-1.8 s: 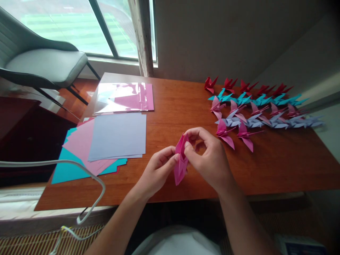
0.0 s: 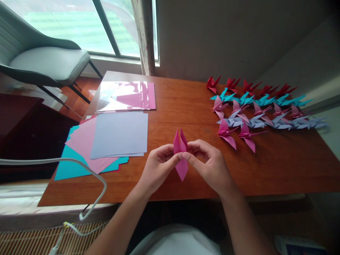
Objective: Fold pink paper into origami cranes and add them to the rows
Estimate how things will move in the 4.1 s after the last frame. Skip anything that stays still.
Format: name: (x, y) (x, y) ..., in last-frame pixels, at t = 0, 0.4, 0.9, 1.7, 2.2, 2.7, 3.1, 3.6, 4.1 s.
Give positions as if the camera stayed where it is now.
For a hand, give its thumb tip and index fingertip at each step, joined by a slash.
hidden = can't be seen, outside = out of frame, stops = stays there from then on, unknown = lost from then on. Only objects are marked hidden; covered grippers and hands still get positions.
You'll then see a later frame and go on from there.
right hand: (182, 155)/(183, 151) (187, 157)/(182, 151) (185, 158)/(183, 153) (187, 150)/(185, 153) (184, 151)/(184, 155) (186, 146)/(184, 146) (185, 143)/(185, 144) (187, 148)/(185, 147) (185, 147)/(183, 149)

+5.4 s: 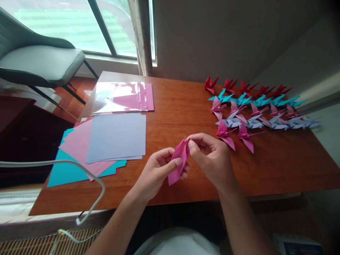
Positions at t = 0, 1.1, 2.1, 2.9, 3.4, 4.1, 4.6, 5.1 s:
pink folded origami paper: (179, 161) (172, 163) (174, 161) (174, 161) (175, 163) (178, 160) (175, 160) (182, 158)
left hand: (185, 160)/(184, 160) (183, 156)/(183, 156) (185, 159)/(183, 160) (181, 154)/(184, 157) (182, 154)/(187, 157) (183, 155)/(186, 161) (181, 152)/(185, 154) (188, 164)/(189, 160)
right hand: (189, 144)/(184, 146) (180, 152)/(181, 153) (182, 147)/(181, 152) (180, 147)/(178, 150) (178, 150)/(179, 153) (183, 144)/(180, 151) stops

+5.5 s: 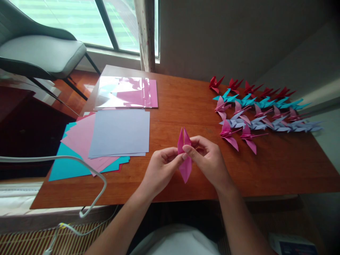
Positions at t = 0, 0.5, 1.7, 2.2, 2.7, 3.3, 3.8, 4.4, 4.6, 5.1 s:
pink folded origami paper: (184, 154) (187, 147) (186, 156) (184, 154) (183, 153) (178, 148) (176, 151) (193, 157) (197, 158) (190, 150)
left hand: (192, 157)/(193, 157) (192, 157)/(194, 162) (187, 151)/(184, 158) (183, 148)/(180, 153) (185, 151)/(182, 154) (180, 148)/(177, 152) (184, 151)/(181, 152) (191, 161)/(188, 160) (195, 166)/(193, 169) (191, 157)/(193, 162)
right hand: (184, 147)/(184, 150) (184, 146)/(189, 155) (186, 150)/(191, 163) (187, 149)/(185, 159) (185, 153)/(184, 157) (183, 158)/(182, 160) (182, 162)/(181, 166) (204, 151)/(207, 154) (205, 148)/(207, 156) (190, 153)/(191, 160)

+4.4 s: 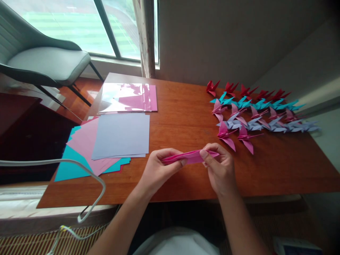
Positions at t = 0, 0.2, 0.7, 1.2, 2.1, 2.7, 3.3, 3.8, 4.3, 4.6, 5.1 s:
pink folded origami paper: (190, 157) (194, 158) (187, 151) (187, 152) (183, 149) (187, 143) (189, 139) (191, 140) (182, 152) (183, 153) (183, 150)
left hand: (188, 161)/(186, 160) (192, 165)/(191, 169) (188, 157)/(191, 162) (187, 157)/(191, 164) (183, 152)/(187, 161) (189, 156)/(190, 161) (192, 159)/(191, 164) (195, 165)/(194, 161) (185, 153)/(184, 160) (187, 155)/(190, 156) (187, 156)/(187, 158)
right hand: (201, 151)/(204, 154) (201, 147)/(203, 155) (187, 153)/(189, 160) (187, 153)/(186, 158) (184, 152)/(185, 156) (189, 147)/(187, 151) (190, 145)/(189, 150) (192, 144)/(191, 148) (185, 153)/(184, 153) (187, 153)/(186, 154) (188, 151)/(187, 139)

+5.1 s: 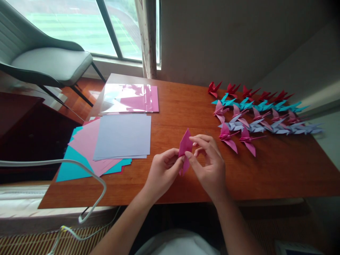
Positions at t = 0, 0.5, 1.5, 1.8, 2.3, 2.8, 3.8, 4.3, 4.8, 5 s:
pink folded origami paper: (185, 152) (189, 151) (182, 152) (182, 150) (182, 151) (181, 152) (180, 150) stops
left hand: (189, 158)/(188, 159) (189, 161)/(191, 161) (184, 154)/(189, 154) (183, 154)/(189, 150) (181, 153)/(189, 150) (181, 154)/(188, 152) (186, 156)/(186, 154) (184, 157)/(182, 153) (179, 151)/(183, 151) (176, 149)/(183, 150)
right hand: (190, 153)/(189, 141) (193, 147)/(195, 144) (188, 166)/(182, 164) (188, 153)/(185, 150) (189, 153)/(187, 152) (184, 153)/(179, 151) (186, 151)/(182, 149) (180, 161)/(169, 158) (184, 161)/(173, 159) (186, 161)/(174, 158)

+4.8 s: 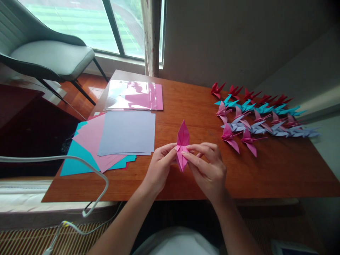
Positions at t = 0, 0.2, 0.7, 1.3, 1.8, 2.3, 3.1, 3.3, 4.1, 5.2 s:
pink folded origami paper: (183, 146) (183, 147) (185, 145) (187, 146) (188, 147) (187, 151) (192, 150) (195, 152) (194, 151) (189, 164)
left hand: (185, 148)/(189, 149) (182, 146)/(188, 147) (188, 148)/(190, 146) (189, 150)/(188, 151) (190, 151)/(188, 152) (188, 151)/(184, 155) (191, 151)/(189, 160) (191, 153)/(188, 167) (195, 155)/(201, 154) (188, 152)/(192, 162)
right hand: (190, 158)/(180, 155) (191, 158)/(181, 154) (191, 150)/(189, 146) (191, 149)/(190, 150) (190, 149)/(191, 151) (189, 151)/(189, 154) (200, 149)/(194, 151) (194, 155)/(189, 149) (194, 154)/(193, 153) (193, 158)/(184, 153)

